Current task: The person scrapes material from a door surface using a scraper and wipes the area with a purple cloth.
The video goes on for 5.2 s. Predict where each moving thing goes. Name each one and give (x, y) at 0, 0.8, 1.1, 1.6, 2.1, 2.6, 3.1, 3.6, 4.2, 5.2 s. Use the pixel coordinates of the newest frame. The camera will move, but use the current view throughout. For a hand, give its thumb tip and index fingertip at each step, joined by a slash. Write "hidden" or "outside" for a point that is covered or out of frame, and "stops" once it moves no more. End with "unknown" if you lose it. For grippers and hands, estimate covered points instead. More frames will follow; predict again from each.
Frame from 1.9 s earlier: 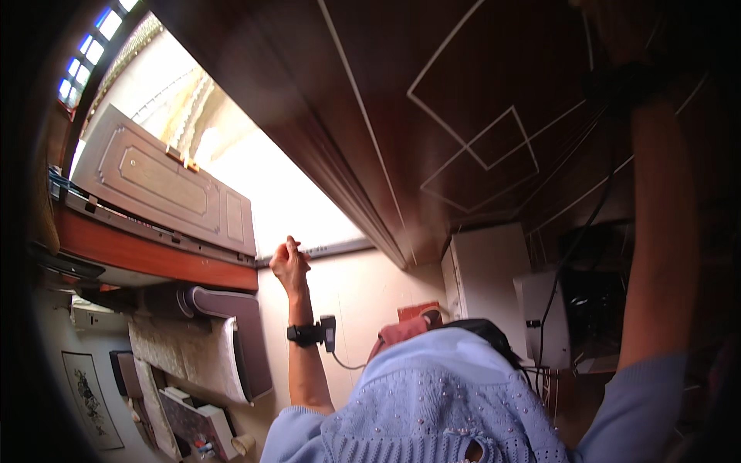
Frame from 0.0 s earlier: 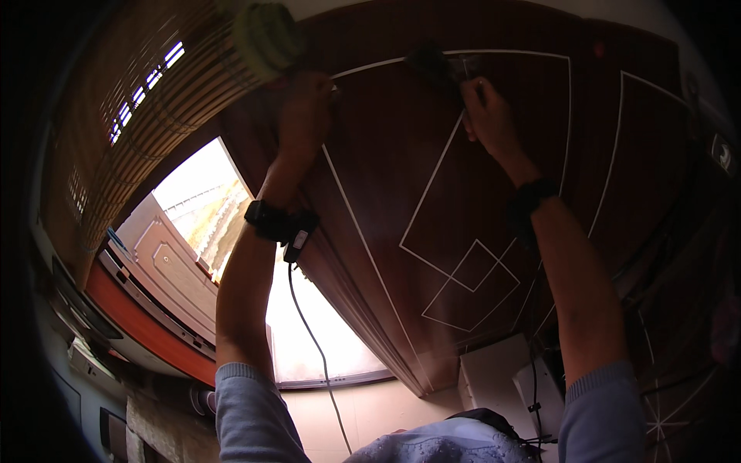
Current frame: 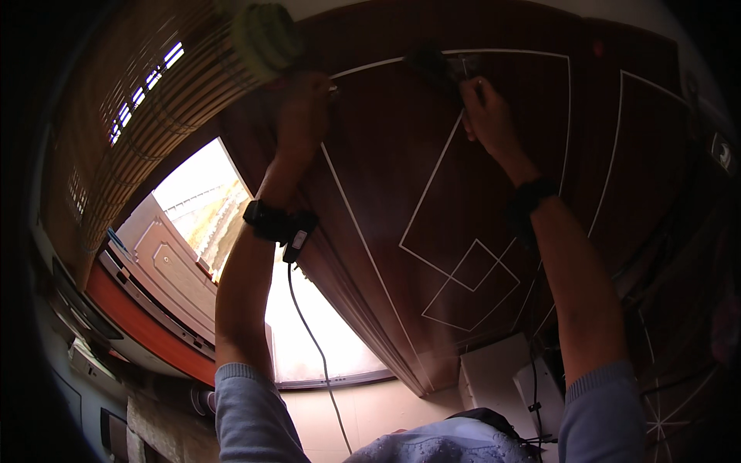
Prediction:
left hand: (332, 83)/(330, 77) (326, 99)/(338, 86) (329, 86)/(333, 78) (318, 84)/(327, 74) (334, 103)/(341, 86) (315, 83)/(329, 71) (328, 94)/(339, 79) (330, 95)/(341, 82) (329, 85)/(334, 75) (320, 99)/(331, 83)

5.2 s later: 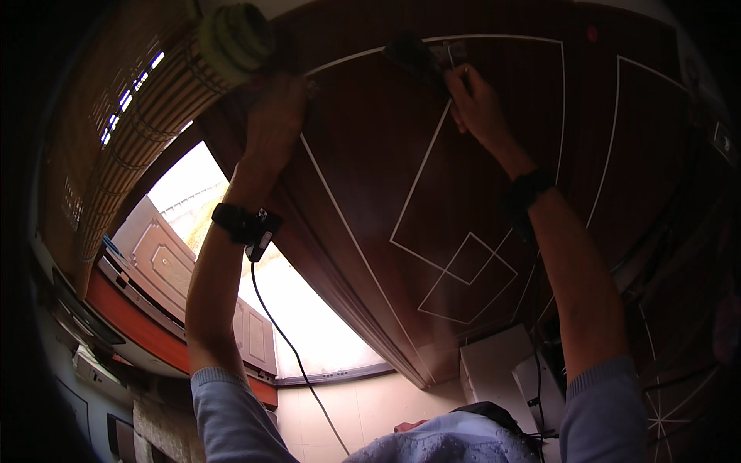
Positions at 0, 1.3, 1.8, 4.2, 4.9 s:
left hand: (299, 97)/(308, 79) (287, 89)/(287, 85) (309, 131)/(315, 120) (322, 311)/(325, 312) (298, 93)/(297, 81)

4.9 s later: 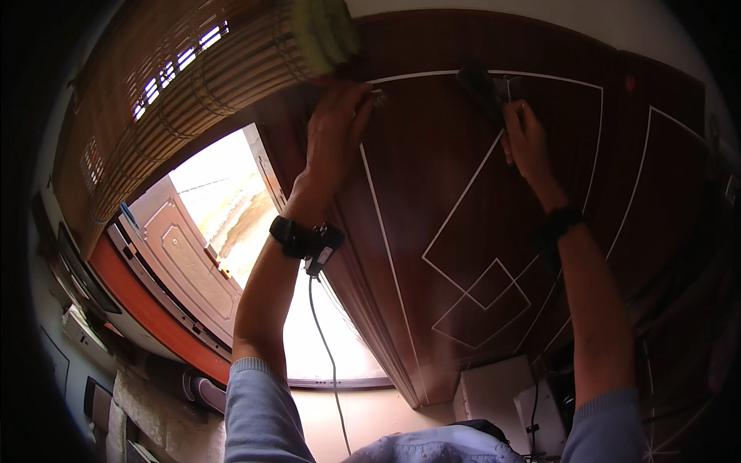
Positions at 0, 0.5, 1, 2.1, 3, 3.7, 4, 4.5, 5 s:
metal scraper with wooden handle: (493, 104) (496, 105) (487, 104) (363, 161) (365, 165) (392, 150) (411, 163) (407, 171) (411, 171)
left hand: (366, 101)/(368, 89) (367, 98)/(372, 90) (449, 137)/(444, 136) (368, 151)/(368, 166) (368, 145)/(370, 158) (388, 117)/(394, 133) (407, 139)/(414, 150) (406, 145)/(411, 162) (409, 137)/(414, 151)

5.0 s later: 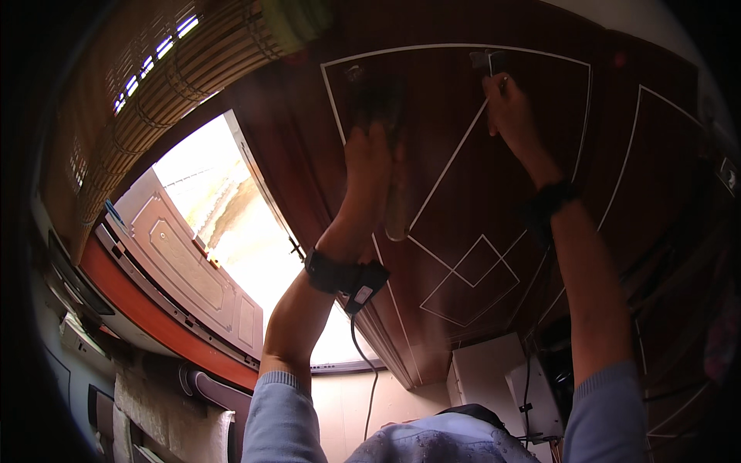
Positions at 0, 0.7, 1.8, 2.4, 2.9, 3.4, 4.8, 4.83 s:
metal scraper with wooden handle: (388, 141) (383, 139) (387, 143) (383, 132) (387, 134) (391, 144) (397, 122) (394, 123)
left hand: (385, 106)/(391, 121) (380, 119)/(385, 133) (381, 105)/(387, 118) (380, 98)/(387, 116) (385, 104)/(392, 119) (390, 116)/(391, 131) (392, 94)/(400, 107) (390, 95)/(398, 108)

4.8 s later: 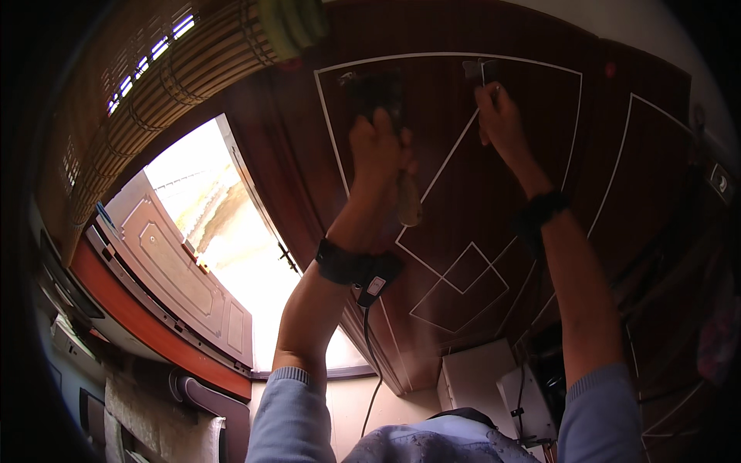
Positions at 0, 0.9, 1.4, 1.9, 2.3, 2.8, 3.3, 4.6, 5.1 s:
metal scraper with wooden handle: (389, 135) (484, 89) (517, 127) (450, 128) (419, 128) (408, 130) (410, 128) (411, 123) (410, 121)
left hand: (385, 108)/(393, 121) (481, 84)/(487, 86) (489, 111)/(495, 96) (482, 101)/(487, 103) (488, 102)/(483, 100) (505, 90)/(501, 106) (505, 91)/(507, 101) (515, 93)/(515, 101) (507, 89)/(509, 105)
right hand: (478, 88)/(476, 101) (491, 95)/(483, 92) (502, 112)/(497, 103) (439, 103)/(438, 107) (400, 112)/(405, 115) (384, 111)/(395, 117) (389, 105)/(397, 111) stops

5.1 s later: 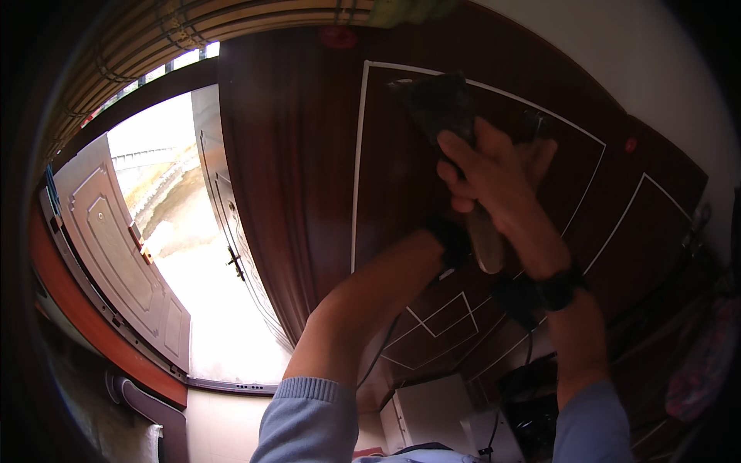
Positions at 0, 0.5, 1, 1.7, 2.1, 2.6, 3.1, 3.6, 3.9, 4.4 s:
metal scraper with wooden handle: (459, 156) (481, 149) (491, 136) (491, 144) (442, 120) (554, 189) (579, 213) (565, 270) (527, 393) outside
left hand: (546, 143)/(537, 157) (539, 153)/(532, 165) (540, 202)/(538, 198) (525, 207)/(517, 212) (491, 185)/(499, 190) (545, 160)/(542, 151) (553, 153)/(547, 149) (543, 158)/(539, 156) (516, 157)/(522, 156) (487, 206)/(522, 212)
right hand: (439, 130)/(445, 138) (468, 123)/(466, 127) (473, 115)/(467, 116) (475, 132)/(475, 135) (452, 127)/(458, 132) (548, 179)/(542, 176) (573, 202)/(570, 203) (567, 253)/(564, 256) (516, 391)/(514, 387) outside

